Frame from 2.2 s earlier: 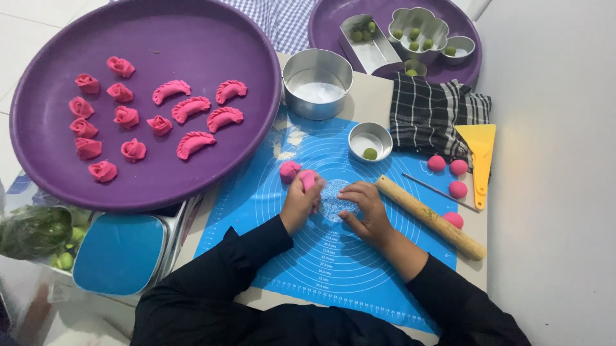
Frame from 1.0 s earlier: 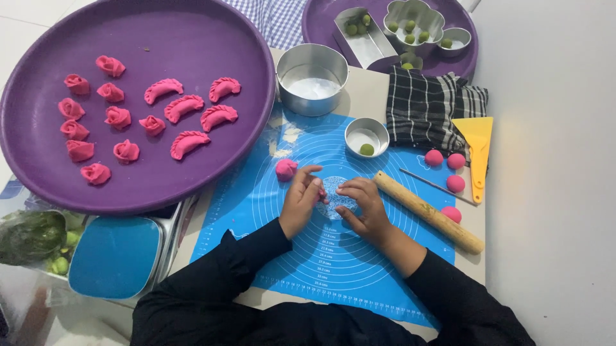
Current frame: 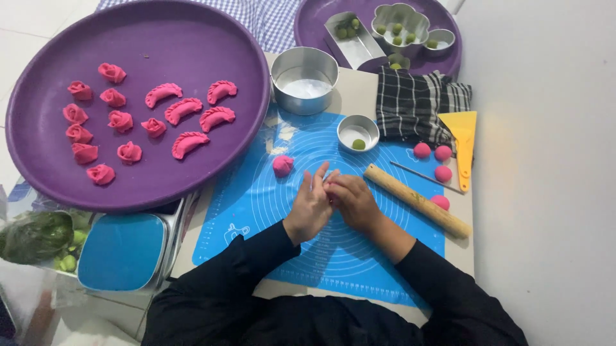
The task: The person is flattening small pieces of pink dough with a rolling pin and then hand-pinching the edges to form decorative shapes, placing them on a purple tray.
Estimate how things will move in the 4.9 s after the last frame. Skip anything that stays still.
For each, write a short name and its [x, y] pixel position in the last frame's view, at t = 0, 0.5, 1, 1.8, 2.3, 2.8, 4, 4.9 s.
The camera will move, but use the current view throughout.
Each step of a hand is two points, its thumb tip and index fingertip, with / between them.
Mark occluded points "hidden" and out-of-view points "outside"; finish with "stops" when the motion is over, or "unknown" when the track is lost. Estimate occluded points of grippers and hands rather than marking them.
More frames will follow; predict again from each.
pink dough piece: [330, 197] [362, 198] [352, 206] [357, 206] [363, 202] [352, 203] [352, 199] [357, 203]
left hand: [305, 172]/[328, 163] [337, 186]/[351, 167] [356, 219]/[363, 195] [352, 215]/[363, 191] [355, 216]/[360, 187] [351, 207]/[359, 190] [345, 203]/[351, 181] [359, 217]/[359, 189]
right hand: [330, 201]/[326, 187] [356, 198]/[354, 187] [356, 200]/[345, 213] [348, 206]/[344, 194] [373, 190]/[356, 195] [366, 199]/[342, 201] [349, 207]/[351, 190] [361, 198]/[357, 176]

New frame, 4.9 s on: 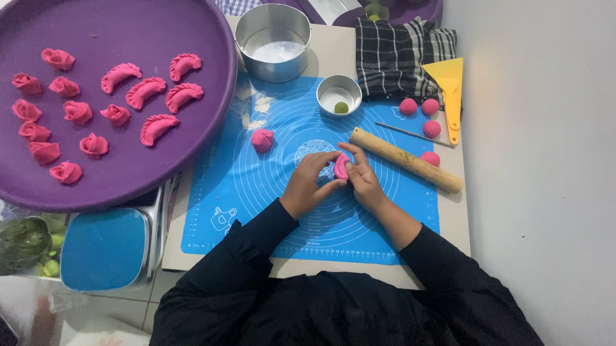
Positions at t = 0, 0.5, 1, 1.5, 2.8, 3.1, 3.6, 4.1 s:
pink dough piece: [342, 167] [330, 167] [329, 172] [342, 177] [324, 235] [318, 211] hidden hidden
left hand: [346, 181]/[343, 152] [336, 167]/[336, 164] [335, 169]/[337, 165] [336, 175]/[350, 175] [304, 205]/[335, 170] [279, 191]/[290, 149] [324, 234]/[304, 189] [330, 238]/[304, 191]
right hand: [345, 160]/[339, 138] [325, 184]/[328, 146] [327, 183]/[328, 159] [339, 182]/[331, 167] [326, 286]/[325, 197] [315, 214]/[321, 167] [327, 221]/[316, 191] [301, 188]/[301, 142]

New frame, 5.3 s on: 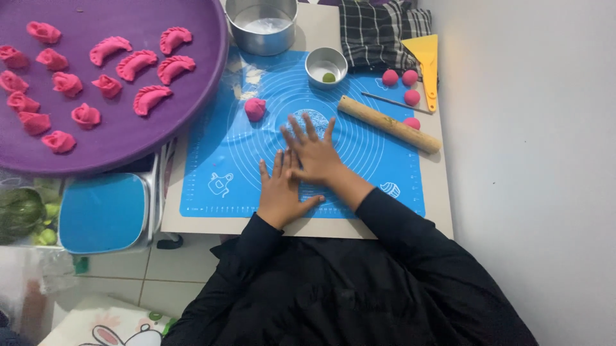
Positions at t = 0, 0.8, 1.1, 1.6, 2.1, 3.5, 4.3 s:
right hand: [280, 175]/[280, 127] [329, 198]/[329, 170] [301, 206]/[296, 166] [304, 139]/[310, 105] [346, 184]/[346, 160] [360, 180]/[358, 156] [311, 142]/[314, 108]

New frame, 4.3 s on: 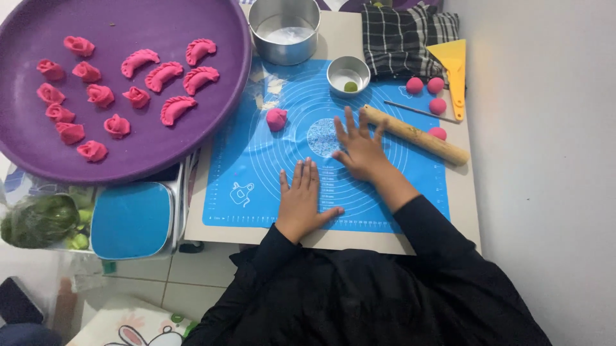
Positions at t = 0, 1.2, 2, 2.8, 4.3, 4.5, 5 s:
pink dough piece: hidden [349, 152] [350, 169] [350, 174] [350, 174] [353, 182] [348, 170]
wooden rolling pin: [414, 135] [414, 135] [414, 135] [363, 154] [354, 176] [357, 185] [352, 172]
left hand: [344, 211]/[315, 165] [348, 154]/[350, 138] [352, 179]/[352, 155] [349, 160]/[340, 140] [334, 179]/[320, 142] [334, 202]/[325, 162] [333, 180]/[321, 143]
right hand: [331, 153]/[334, 118] [355, 158]/[361, 149] [363, 163]/[356, 153] [380, 169]/[382, 151] [354, 170]/[365, 139] [356, 188]/[371, 157] [359, 161]/[361, 139]

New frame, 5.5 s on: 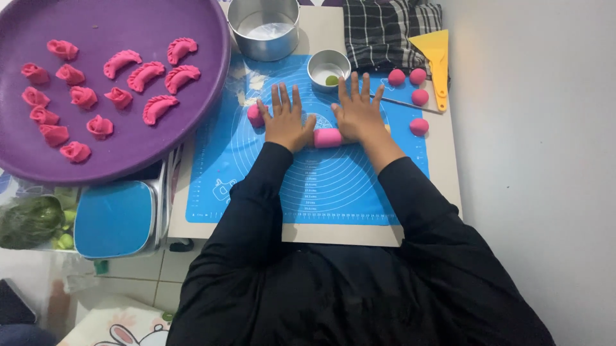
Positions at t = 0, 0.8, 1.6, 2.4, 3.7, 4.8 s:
pink dough piece: [327, 138] [330, 164] [341, 170] [336, 158] [323, 156] [323, 156]
wooden rolling pin: [330, 137] [335, 163] [341, 174] [341, 172] [333, 168] [329, 168]
left hand: [314, 119]/[296, 86] [315, 173]/[310, 134] [339, 177]/[340, 169] [344, 161]/[333, 150] [304, 139]/[280, 121] [314, 177]/[298, 162]
right hand: [332, 103]/[341, 80] [336, 159]/[346, 120] [353, 179]/[351, 148] [351, 171]/[348, 150] [351, 160]/[355, 156] [347, 178]/[348, 156]

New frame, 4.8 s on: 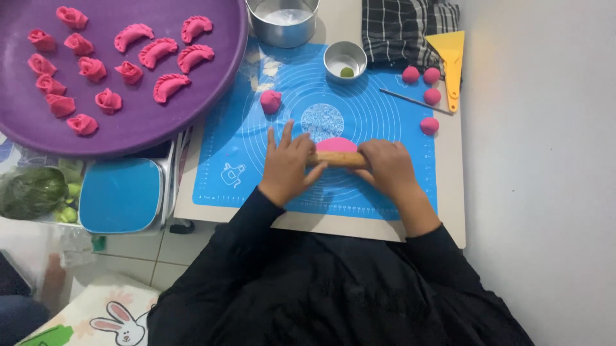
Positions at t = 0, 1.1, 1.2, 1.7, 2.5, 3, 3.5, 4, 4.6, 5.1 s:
wooden rolling pin: [343, 160] [341, 143] [341, 140] [340, 129] [338, 148] [337, 160] [336, 167] [339, 142] [337, 140] [337, 147]
left hand: [327, 167]/[312, 151] [327, 119]/[303, 88] [327, 113]/[302, 83] [326, 90]/[299, 60] [333, 150]/[302, 104] [336, 179]/[299, 126] [310, 177]/[301, 159] [322, 116]/[308, 99] [318, 104]/[292, 78] [321, 113]/[300, 86]
right hand: [357, 172]/[360, 149] [354, 111]/[372, 84] [354, 106]/[373, 79] [352, 89]/[378, 62] [346, 138]/[362, 107] [344, 165]/[365, 129] [349, 175]/[358, 157] [352, 114]/[357, 98] [338, 105]/[363, 72] [336, 117]/[359, 84]

